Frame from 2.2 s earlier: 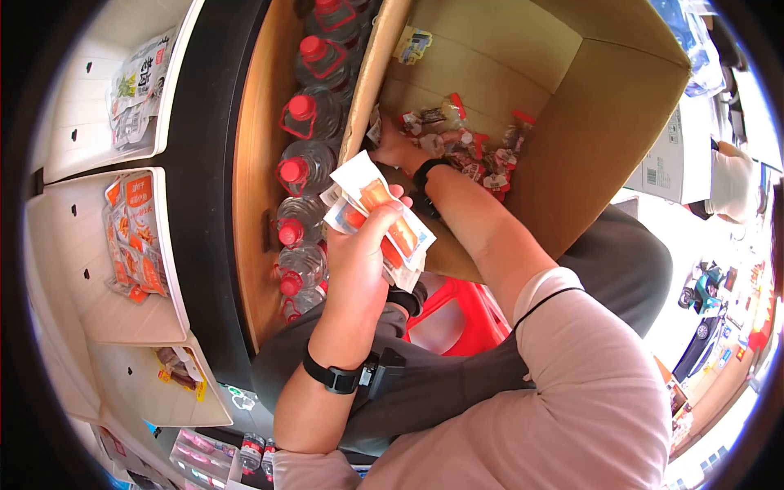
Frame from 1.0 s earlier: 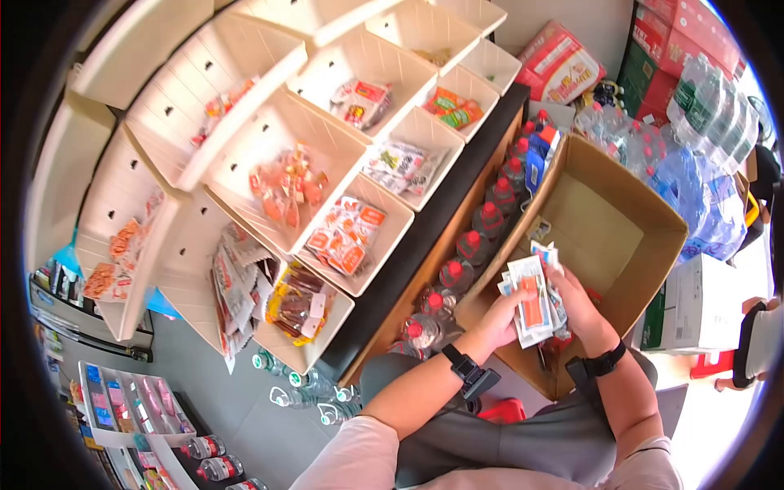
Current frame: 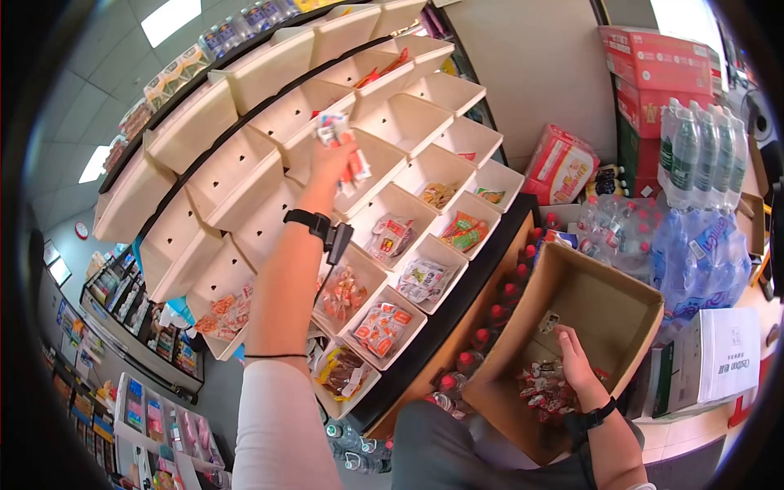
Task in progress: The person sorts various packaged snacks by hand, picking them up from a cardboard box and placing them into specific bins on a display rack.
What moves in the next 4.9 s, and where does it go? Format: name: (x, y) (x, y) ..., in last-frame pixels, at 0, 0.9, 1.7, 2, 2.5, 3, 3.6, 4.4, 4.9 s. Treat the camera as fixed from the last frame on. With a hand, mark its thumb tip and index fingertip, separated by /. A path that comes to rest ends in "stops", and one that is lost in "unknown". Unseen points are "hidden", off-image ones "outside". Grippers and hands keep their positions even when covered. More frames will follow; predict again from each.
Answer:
stack of white and orange snack packets: (342, 152) (356, 175) stops
small clear snack packet with red ends: hidden hidden hidden (551, 407) (512, 373) (502, 365) (502, 364) (517, 369) hidden
pair of long silver meat stick packets: hidden (545, 431) (545, 431) (545, 431) (545, 431) (545, 431) (547, 427) (559, 362) (524, 356)
left hand: (358, 146)/(346, 138) (518, 355)/(522, 355) (507, 361)/(510, 358) (507, 362)/(510, 359) (510, 372)/(514, 364) (502, 362)/(507, 357) (502, 363)/(507, 357) (516, 370)/(518, 362) (509, 357)/(518, 352)
right hand: (565, 334)/(556, 329) (571, 355)/(575, 350) (543, 423)/(553, 409) (549, 410)/(555, 404) (560, 366)/(564, 367) (543, 407)/(571, 390) (542, 428)/(552, 422) (551, 375)/(564, 361) (529, 366)/(540, 355)

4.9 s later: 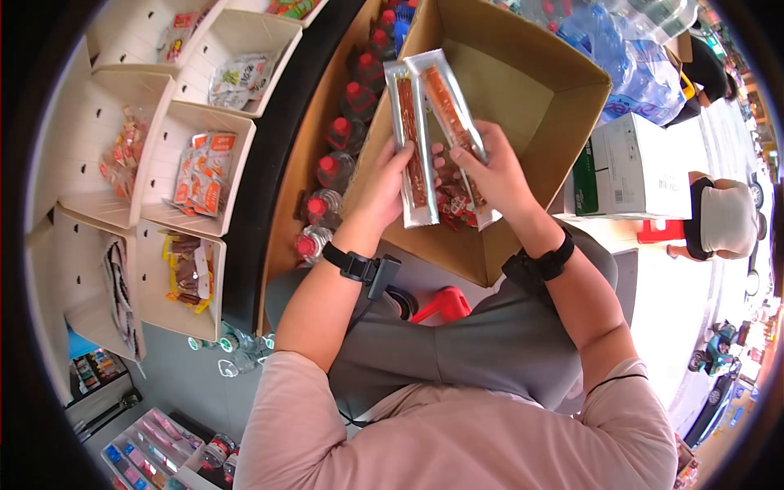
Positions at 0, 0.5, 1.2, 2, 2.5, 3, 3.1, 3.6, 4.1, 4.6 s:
pair of long silver meat stick packets: (431, 138) (333, 188) (228, 343) (105, 299) (115, 291) stops
left hand: (410, 142)/(421, 133) (348, 199)/(335, 170) (232, 366)/(226, 350) (77, 335)/(86, 317) (248, 298)/(261, 277) (389, 129)/(394, 123) (393, 123)/(397, 118) (393, 142)/(392, 140) (399, 158)/(393, 156) (404, 160)/(397, 158)
right hand: (455, 149)/(462, 131) (457, 158)/(449, 142) (442, 160)/(435, 143) (448, 165)/(440, 147) (491, 139)/(483, 126) (511, 145)/(506, 128) (501, 145)/(497, 129) (460, 189)/(478, 176) (462, 192)/(481, 180) (451, 185)/(472, 175)

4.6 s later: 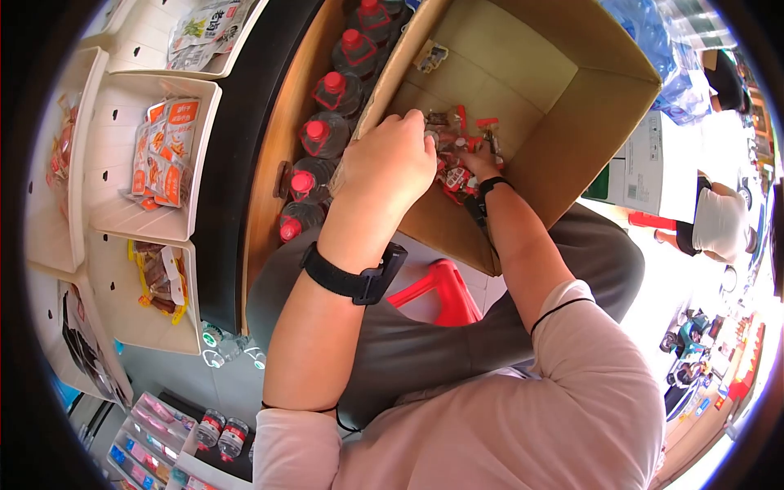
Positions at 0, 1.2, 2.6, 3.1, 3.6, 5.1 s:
bunch of red-edged snack packets: hidden (428, 145) (497, 88) (475, 75) (520, 60) (420, 94)
left hand: (424, 139)/(413, 134) (453, 202)/(449, 186) (472, 108)/(437, 92) (451, 79)/(453, 72) (451, 44)/(463, 39) (430, 56)/(427, 59)
right hand: (454, 152)/(477, 142) (434, 157)/(440, 142) (488, 140)/(493, 91) (500, 130)/(502, 77) (564, 90)/(538, 62) (456, 183)/(455, 159)

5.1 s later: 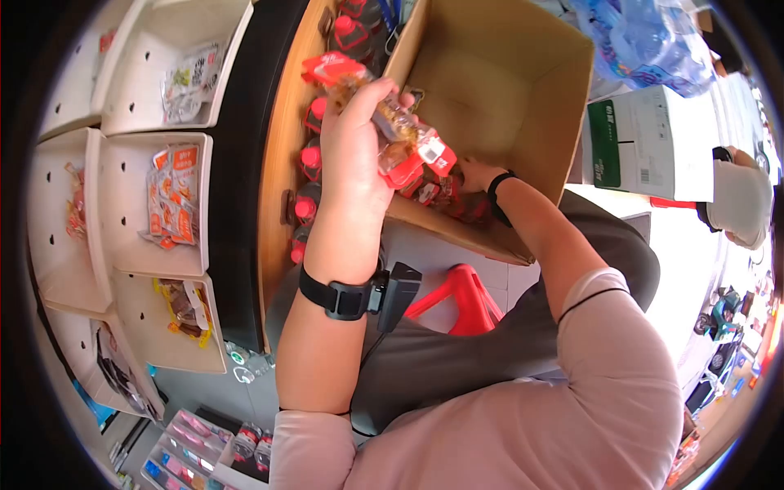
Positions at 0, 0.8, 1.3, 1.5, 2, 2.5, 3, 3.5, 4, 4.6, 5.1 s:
bunch of red-edged snack packets: (382, 120) (387, 123) (481, 124) (488, 121) (434, 101) (379, 96) (358, 104) (378, 110) (381, 113) (387, 107) (428, 114)
left hand: (383, 80)/(384, 82) (396, 87)/(388, 82) (489, 100)/(478, 81) (502, 108)/(492, 87) (424, 56)/(449, 60) (385, 61)/(393, 48) (380, 74)/(352, 57) (401, 83)/(374, 62) (408, 89)/(379, 64) (411, 82)/(373, 55) (452, 118)/(440, 60)
right hand: (462, 189)/(459, 163) (469, 161)/(471, 149) (505, 103)/(487, 89) (496, 108)/(490, 94) (486, 85)/(461, 75) (486, 92)/(444, 64) (482, 149)/(474, 137) (476, 189)/(478, 180) (466, 210)/(472, 178) (487, 136)/(476, 110) (530, 97)/(519, 34)

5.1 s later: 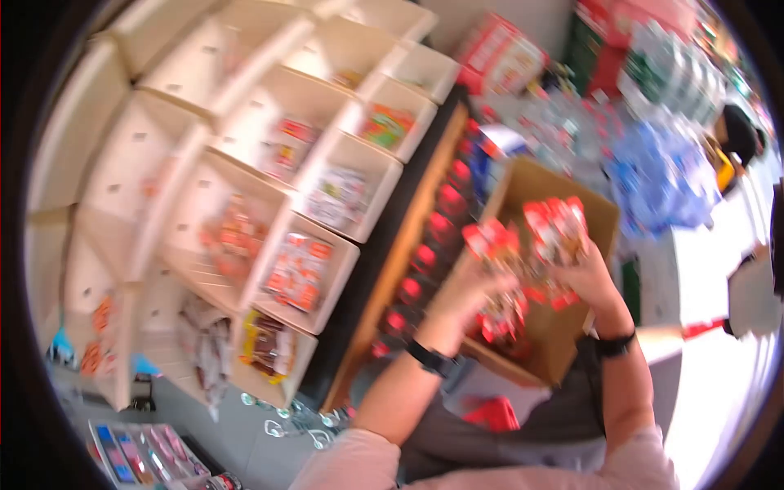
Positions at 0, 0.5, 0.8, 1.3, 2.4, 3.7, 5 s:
bunch of red-edged snack packets: (500, 276) (518, 256) (518, 238) (527, 239) (521, 268) (510, 264) (520, 265)
left hand: (510, 279)/(510, 247) (520, 283)/(513, 243) (511, 272)/(505, 245) (498, 264)/(502, 252) (531, 271)/(525, 251) (524, 257)/(514, 235) (510, 247)/(503, 236)
right hand: (550, 268)/(550, 233) (537, 260)/(539, 227) (539, 248)/(546, 214) (557, 232)/(556, 212) (546, 244)/(534, 229) (527, 254)/(522, 228) (531, 256)/(526, 236)

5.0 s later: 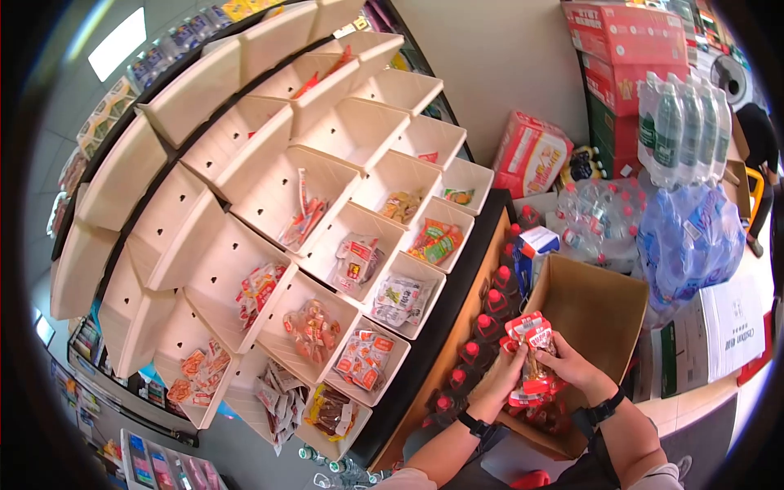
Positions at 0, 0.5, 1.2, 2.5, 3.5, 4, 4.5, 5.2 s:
bunch of red-edged snack packets: (532, 358) (524, 367) (514, 364) (349, 145) hidden hidden hidden hidden
open brown cardboard box: (576, 349) (576, 349) (576, 349) (576, 349) (570, 357) (565, 359) (564, 364) (562, 367)
left hand: (522, 345)/(523, 334) (535, 363)/(529, 345) (520, 366)/(519, 346) (351, 126)/(330, 139) (518, 366)/(520, 363) (499, 355)/(503, 350) stops
right hand: (537, 351)/(538, 334) (538, 352)/(539, 332) (544, 354)/(529, 339) (558, 343)/(551, 338) (564, 363)/(569, 353) (509, 402)/(519, 387) (531, 386)/(526, 368) (506, 407)/(507, 400)

